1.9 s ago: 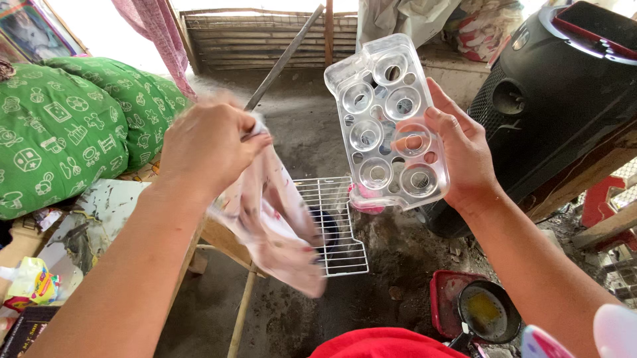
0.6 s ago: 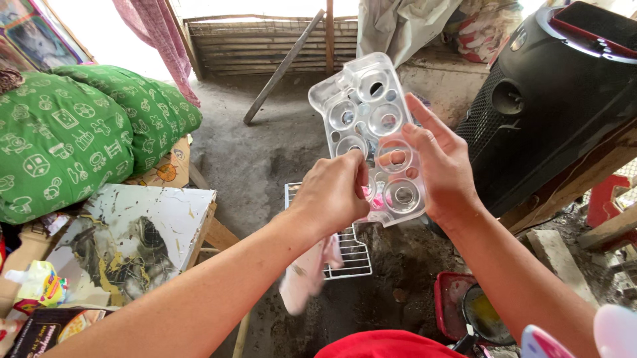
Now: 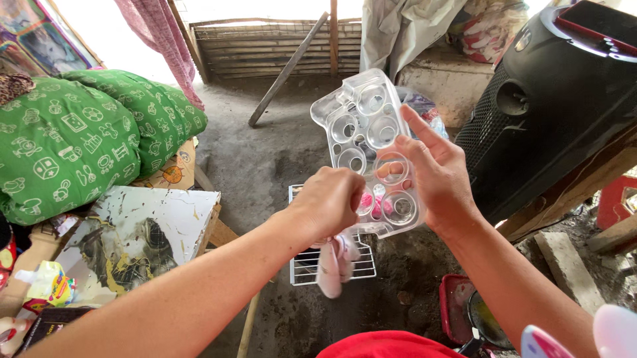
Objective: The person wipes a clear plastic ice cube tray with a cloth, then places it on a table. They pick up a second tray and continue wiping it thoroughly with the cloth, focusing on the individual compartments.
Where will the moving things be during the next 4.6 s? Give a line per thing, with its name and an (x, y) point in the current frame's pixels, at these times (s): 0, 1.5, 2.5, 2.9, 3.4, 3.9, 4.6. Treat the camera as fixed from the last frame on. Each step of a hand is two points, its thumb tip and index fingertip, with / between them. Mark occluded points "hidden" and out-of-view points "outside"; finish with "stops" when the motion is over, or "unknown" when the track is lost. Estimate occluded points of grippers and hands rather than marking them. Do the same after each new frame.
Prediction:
clear plastic tray: (370, 149) (387, 140) (386, 139) (371, 163) (381, 165) (374, 167) (370, 187)
pale pink patterned cloth: (336, 259) (346, 217) (340, 223) (354, 218) (318, 169) (320, 133) (340, 134)
left hand: (346, 208)/(348, 206) (347, 229)/(336, 212) (328, 226)/(328, 219) (324, 238)/(329, 227) (374, 135)/(368, 147) (358, 138)/(345, 168) (387, 144)/(372, 163)
right hand: (401, 139)/(402, 110) (425, 123)/(420, 96) (425, 125)/(419, 94) (404, 144)/(401, 119) (413, 141)/(406, 117) (406, 143)/(395, 119) (403, 154)/(391, 132)

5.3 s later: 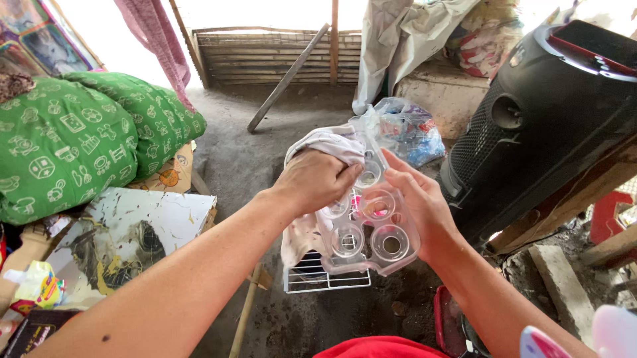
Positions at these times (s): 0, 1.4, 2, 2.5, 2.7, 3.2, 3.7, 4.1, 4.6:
clear plastic tray: (360, 194) (366, 182) (379, 173) (390, 153) (386, 146) (383, 148) (380, 156) (373, 165) (381, 163)
pale pink patterned cloth: (318, 154) (313, 168) (329, 177) (345, 188) (343, 185) (356, 201) (371, 186) (362, 250) (344, 252)
left hand: (360, 168)/(338, 187) (354, 159)/(340, 181) (360, 192)/(346, 207) (368, 223)/(373, 215) (377, 214)/(358, 212) (375, 233)/(372, 228) (425, 226)/(392, 232) (408, 212)/(409, 215) (346, 215)/(336, 227)
right hand: (391, 175)/(382, 151) (398, 163)/(393, 132) (421, 156)/(412, 130) (430, 139)/(422, 111) (426, 134)/(421, 103) (424, 133)/(416, 104) (420, 140)/(411, 112) (412, 152)/(403, 127) (416, 143)/(410, 120)

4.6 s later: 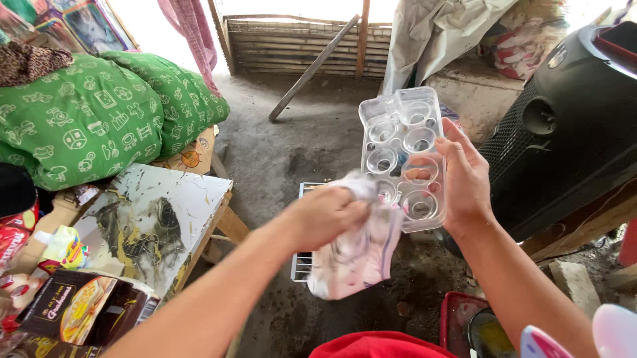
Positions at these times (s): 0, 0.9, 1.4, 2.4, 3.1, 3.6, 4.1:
clear plastic tray: (402, 159) (321, 128) (167, 135) (158, 112) (227, 160) (203, 161) (188, 161)
pale pink patterned cloth: (356, 244) (317, 215) (110, 135) (91, 111) (40, 103) outside outside
left hand: (362, 207)/(351, 218) (272, 173)/(305, 166) (153, 145)/(187, 135) (145, 124)/(160, 140) (45, 73)/(62, 104) outside outside
right hand: (440, 141)/(436, 118) (361, 117)/(345, 121) (215, 140)/(236, 133) (210, 114)/(193, 124) (246, 144)/(245, 151) (234, 167)/(248, 156) (217, 164)/(227, 155)

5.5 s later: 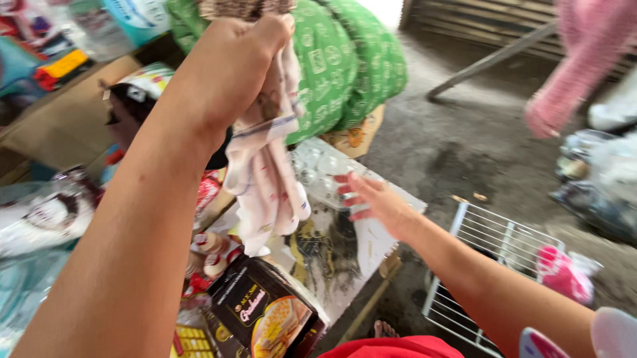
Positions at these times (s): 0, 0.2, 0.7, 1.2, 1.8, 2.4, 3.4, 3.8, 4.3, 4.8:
pale pink patterned cloth: (267, 159) (346, 184) (356, 206) (344, 275) stops
white wire rack: (493, 273) (493, 273) (493, 273) (493, 273) (501, 290) (517, 310) (524, 325) (528, 330) (535, 330) (535, 330)
clear plastic tray: hidden hidden hidden hidden hidden hidden hidden (408, 244) (422, 241) (441, 231)
left hand: (279, 27)/(278, 84) (328, 39)/(341, 59) (317, 177)/(317, 188) (377, 225)/(364, 214) (408, 253)/(396, 242) (413, 241)/(400, 235) (406, 222)/(406, 223) (400, 221)/(402, 221) (401, 214)/(407, 204) (434, 201)/(447, 197)
right hand: (354, 175)/(339, 179) (376, 175)/(345, 185) (384, 200)/(383, 193) (452, 231)/(447, 224) (484, 259)/(479, 253) (466, 273)/(493, 257) (496, 286)/(505, 261) (512, 298)/(521, 273) (522, 305)/(533, 280) (519, 308)/(529, 283)

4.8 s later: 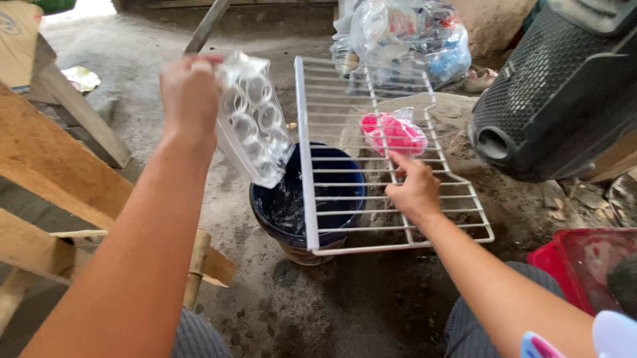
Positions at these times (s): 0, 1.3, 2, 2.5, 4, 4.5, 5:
pale pink patterned cloth: outside outside outside outside (336, 99) hidden hidden
clear plastic tray: (249, 119) (407, 107) (494, 49) outside hidden hidden hidden
left hand: (207, 71)/(225, 62) (402, 115)/(405, 70) (470, 90)/(467, 49) outside unknown
right hand: (393, 186)/(389, 153) (441, 128)/(408, 133) (570, 17)/(453, 41) (504, 54)/(487, 70) (371, 172)/(327, 116) (515, 4)/(468, 35) unknown

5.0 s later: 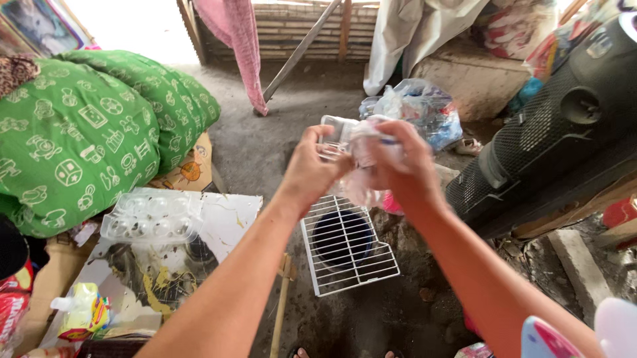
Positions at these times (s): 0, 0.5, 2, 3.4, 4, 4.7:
pale pink patterned cloth: (368, 159) (373, 178) (397, 166) (379, 166) (382, 161) (395, 156)
clear plastic tray: (340, 144) (346, 157) (359, 170) (359, 169) (357, 172) (367, 156)
left hand: (351, 162)/(331, 132) (353, 181)/(334, 145) (354, 200)/(346, 171) (369, 181)/(369, 165) (362, 188)/(359, 173) (380, 171)/(376, 157)
right hand: (376, 141)/(376, 136) (374, 141)/(375, 135) (409, 156)/(404, 147) (374, 150)/(375, 146) (380, 145)/(383, 149) (383, 136)/(385, 128)

